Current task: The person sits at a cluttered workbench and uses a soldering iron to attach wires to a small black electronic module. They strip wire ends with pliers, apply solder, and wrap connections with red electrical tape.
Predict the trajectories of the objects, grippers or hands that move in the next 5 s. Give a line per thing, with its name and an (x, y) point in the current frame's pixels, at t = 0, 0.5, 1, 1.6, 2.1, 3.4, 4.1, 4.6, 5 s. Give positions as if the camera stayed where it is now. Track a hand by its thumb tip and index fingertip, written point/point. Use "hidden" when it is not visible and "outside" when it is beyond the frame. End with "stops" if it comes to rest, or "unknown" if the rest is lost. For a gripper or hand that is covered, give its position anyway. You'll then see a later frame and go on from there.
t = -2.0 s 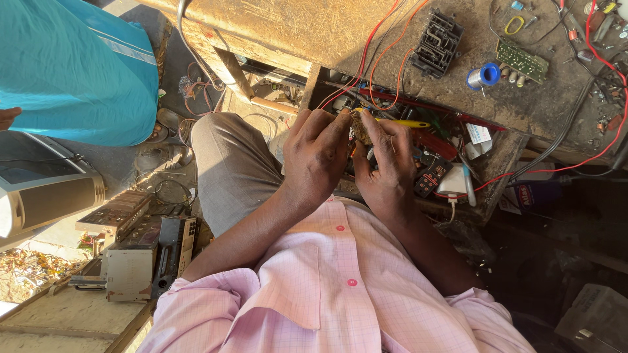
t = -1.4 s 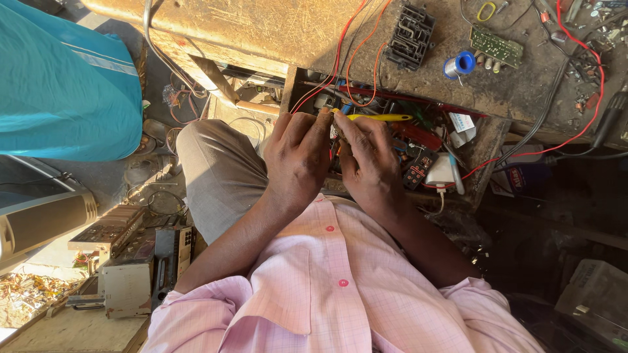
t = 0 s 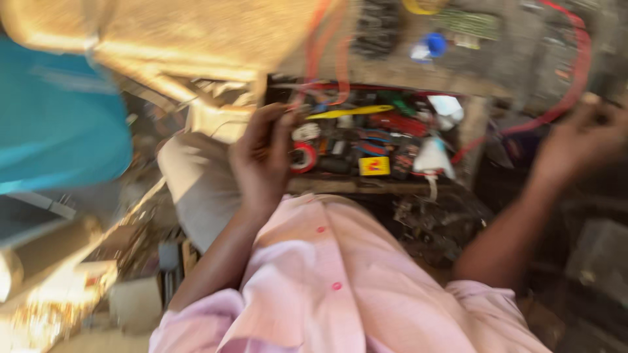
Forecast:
soldering iron: hidden hidden hidden (506, 126) (501, 123) (486, 144) (402, 143) stops
bunch of thin red and orange wires: (319, 54) (317, 49) (324, 43) (322, 40) (321, 37) (322, 41) stops
left hand: (288, 119)/(290, 110) (313, 122)/(309, 113) (304, 120)/(304, 108) (290, 115)/(291, 109) (293, 115)/(293, 110) (316, 106)/(318, 107) (323, 108)/(322, 107) stops

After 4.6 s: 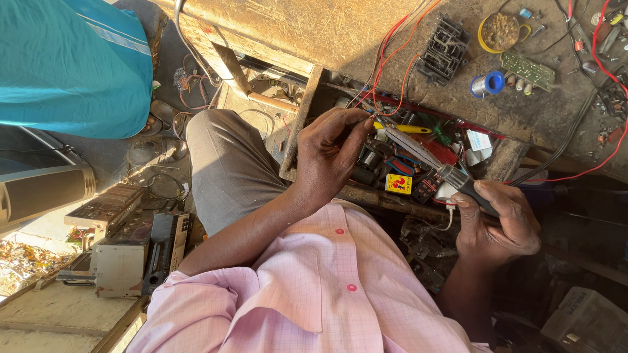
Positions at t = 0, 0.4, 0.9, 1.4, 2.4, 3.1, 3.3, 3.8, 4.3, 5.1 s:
soldering iron: (449, 174) (449, 174) (469, 173) (453, 177) (451, 175) (449, 174) (458, 172) (569, 181) outside outside
bunch of thin red and orange wires: (385, 61) (385, 60) (385, 59) (385, 59) (385, 58) (384, 56) (385, 56) (391, 48) (372, 47) (373, 35)
left hand: (369, 124)/(368, 120) (369, 126)/(370, 119) (366, 122)/(369, 117) (365, 123)/(371, 122) (369, 125)/(373, 118) (367, 123)/(373, 120) (366, 122)/(373, 122) (345, 116)/(352, 112) (274, 108)/(275, 101) (299, 118)/(303, 109)
right hand: (456, 192)/(479, 186) (456, 192)/(481, 187) (476, 189)/(496, 185) (461, 193)/(482, 189) (456, 194)/(480, 188) (454, 193)/(478, 188) (469, 190)/(490, 183) outside outside (434, 94)/(497, 24)

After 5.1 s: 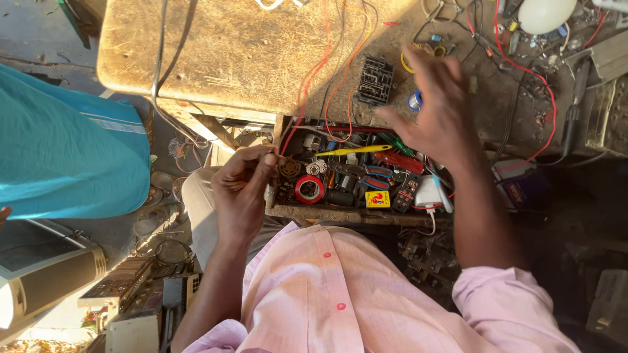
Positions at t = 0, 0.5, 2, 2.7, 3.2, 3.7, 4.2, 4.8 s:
yellow round flux tin: (412, 59) (412, 59) (412, 59) (408, 79) (352, 137) (380, 106) (413, 55) (390, 95)
black RCA socket module: (375, 80) (382, 103) (359, 89) stops
bunch of thin red and orange wires: (316, 80) (326, 85) stops
left hand: (270, 159)/(273, 151) (319, 158)/(321, 151) (320, 156)/(322, 150) (334, 150)/(337, 149) (336, 144)/(334, 145) (330, 144)/(329, 144) (332, 145)/(333, 147) (341, 140)/(339, 139)
right hand: (383, 115)/(412, 52) (365, 123)/(402, 76) (353, 125)/(390, 98) (397, 102)/(428, 62) (352, 152)/(369, 123) (370, 122)/(401, 91) (405, 77)/(438, 30) (392, 111)/(411, 77)

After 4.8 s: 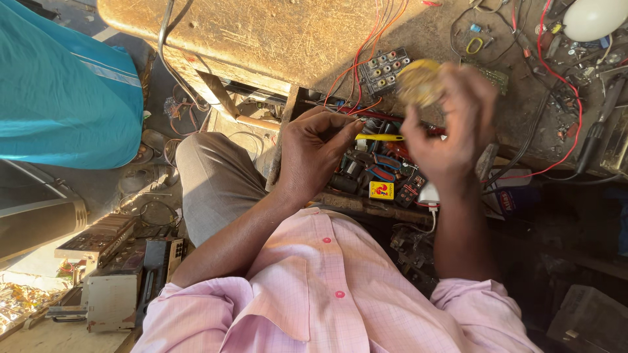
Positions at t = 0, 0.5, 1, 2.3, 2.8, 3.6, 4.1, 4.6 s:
yellow round flux tin: (420, 83) (362, 115) (456, 41) stops
soldering iron: (600, 125) (600, 125) (600, 125) (600, 125) (600, 125) (600, 125) (600, 125) (598, 173)
black RCA socket module: (385, 72) (385, 72) (385, 72) (385, 72) (386, 87) (384, 95) (385, 95) (377, 97)
left hand: (358, 124)/(355, 123) (354, 125)/(348, 127) (351, 125)/(346, 127) (353, 133)/(353, 128) (367, 125)/(368, 122) (366, 125)/(369, 122) (364, 124)/(367, 120) (347, 126)/(348, 128)
right hand: (416, 101)/(449, 67) (377, 127)/(378, 115) (440, 64)/(489, 15) (407, 98)/(415, 43) (396, 108)/(403, 65) (385, 118)/(404, 74) (402, 128)/(436, 76) (595, 174)/outside

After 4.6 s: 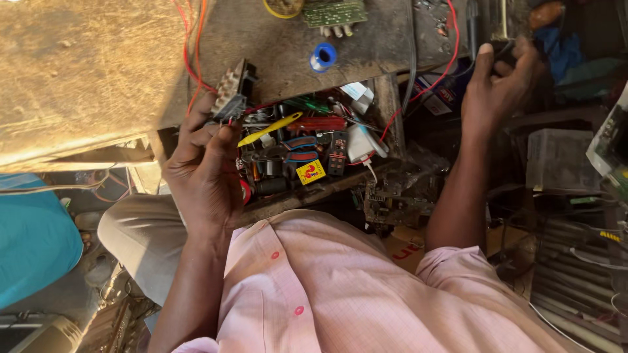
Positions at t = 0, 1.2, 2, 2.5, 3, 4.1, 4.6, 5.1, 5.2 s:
soldering iron: (488, 44) (421, 97) (414, 95) (445, 100) (439, 131) (340, 155) (337, 157) (329, 163) (329, 163)
black RCA socket module: (234, 91) (241, 87) (240, 87) (246, 82) (250, 81) (256, 82) stops
bunch of thin red and orange wires: (192, 51) (191, 49) (191, 49) (194, 56) (195, 54) (200, 60) stops
left hand: (228, 134)/(229, 136) (235, 130)/(236, 127) (234, 130)/(235, 126) (247, 120)/(249, 126) (253, 118)/(256, 118) (258, 118)/(263, 119) stops
right hand: (488, 44)/(525, 27) (442, 110)/(452, 100) (432, 105)/(441, 94) (471, 112)/(477, 101) (470, 139)/(482, 125) (374, 162)/(388, 154) (371, 161)/(383, 155) (365, 168)/(373, 164) (365, 166)/(373, 163)

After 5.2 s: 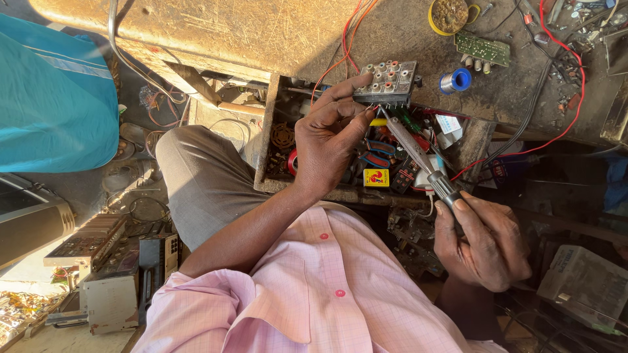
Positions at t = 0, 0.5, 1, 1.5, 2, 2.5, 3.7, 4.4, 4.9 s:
soldering iron: (438, 180) (441, 183) (473, 192) (590, 149) (493, 93) (483, 81) (482, 93) (478, 91) (477, 91)
black RCA socket module: (386, 82) (386, 83) (385, 82) (383, 82) (383, 83) (391, 96) (408, 94) stops
bunch of thin red and orange wires: (347, 43) (347, 43) (347, 41) (346, 40) (345, 39) (347, 43) (361, 52) (365, 56) (360, 53)
left hand: (368, 115)/(372, 117) (367, 115)/(371, 118) (366, 113)/(369, 118) (364, 112)/(364, 117) (365, 114)/(367, 109) (371, 122)/(375, 121) (375, 139)/(375, 126) (376, 124)/(381, 116) (373, 126)/(375, 120)
right hand: (445, 199)/(460, 200) (449, 202)/(466, 203) (493, 217)/(514, 216) (555, 182)/(532, 182) (403, 113)/(449, 105) (413, 105)/(451, 86) (405, 109)/(433, 111) (402, 109)/(429, 109) (402, 106)/(430, 107)

